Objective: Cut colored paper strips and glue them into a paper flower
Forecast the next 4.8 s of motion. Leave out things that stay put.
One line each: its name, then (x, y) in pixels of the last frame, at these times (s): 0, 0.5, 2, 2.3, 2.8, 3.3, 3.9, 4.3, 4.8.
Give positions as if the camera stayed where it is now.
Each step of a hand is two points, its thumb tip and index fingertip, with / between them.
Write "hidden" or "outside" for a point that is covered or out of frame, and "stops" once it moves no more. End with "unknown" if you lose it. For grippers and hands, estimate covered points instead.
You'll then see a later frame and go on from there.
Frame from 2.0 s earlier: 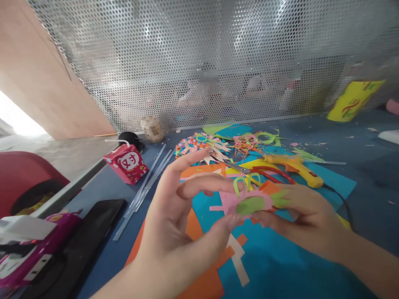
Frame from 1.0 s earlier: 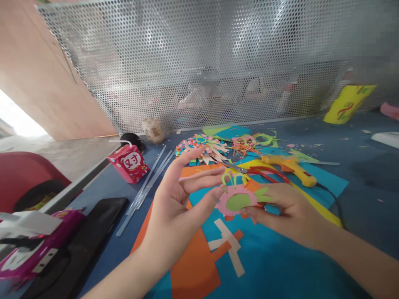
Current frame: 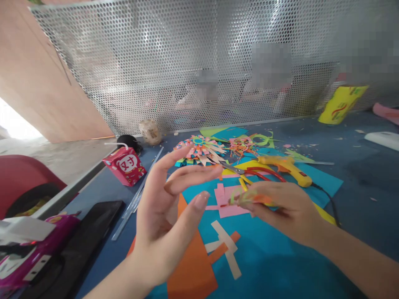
paper flower with orange and green petals on a pink base: (243, 199) (252, 231) (256, 222) (226, 181) (232, 181) (236, 183) (242, 189) (243, 190) (245, 192)
left hand: (206, 186)/(192, 151) (237, 211)/(238, 195) (239, 211)/(235, 225) (220, 186)/(215, 197) (225, 188)/(223, 194) (229, 196)/(229, 198) (232, 205)/(228, 205) (232, 207)/(229, 205) (233, 209)/(233, 209)
right hand: (248, 203)/(240, 205) (271, 211)/(249, 209) (259, 193)/(254, 193) (261, 198)/(249, 206) (249, 191)/(252, 207) (248, 190)/(249, 201) (247, 195)/(240, 193) (247, 200)/(240, 194) (248, 198)/(244, 197)

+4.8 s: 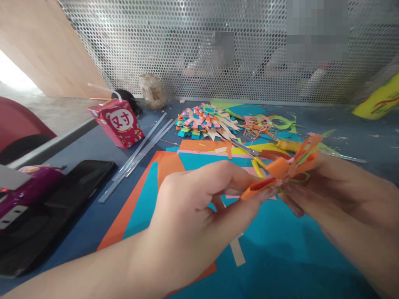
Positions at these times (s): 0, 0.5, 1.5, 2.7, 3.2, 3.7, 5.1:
paper flower with orange and green petals on a pink base: (284, 173) (285, 173) (244, 161) (260, 178) (263, 183) (253, 191) (251, 190)
left hand: (261, 192)/(261, 192) (263, 194)/(262, 195) (230, 167)/(233, 179) (240, 165)/(248, 147) (235, 167)/(240, 142) (250, 174)/(254, 118) (251, 168)/(238, 113)
right hand: (283, 182)/(279, 179) (277, 185)/(280, 187) (346, 130)/(360, 126) (251, 182)/(261, 201) unknown

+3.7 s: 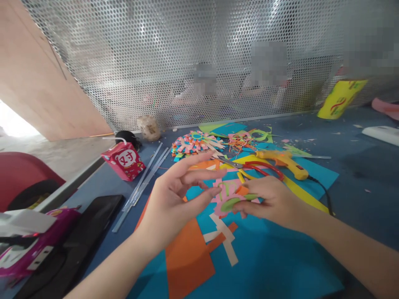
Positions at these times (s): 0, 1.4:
left hand: (218, 188)/(214, 153) (218, 184)/(206, 150)

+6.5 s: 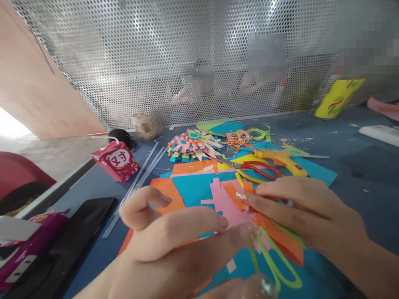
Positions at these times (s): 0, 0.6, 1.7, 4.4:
paper flower with orange and green petals on a pink base: hidden (250, 219) (233, 204) (259, 229)

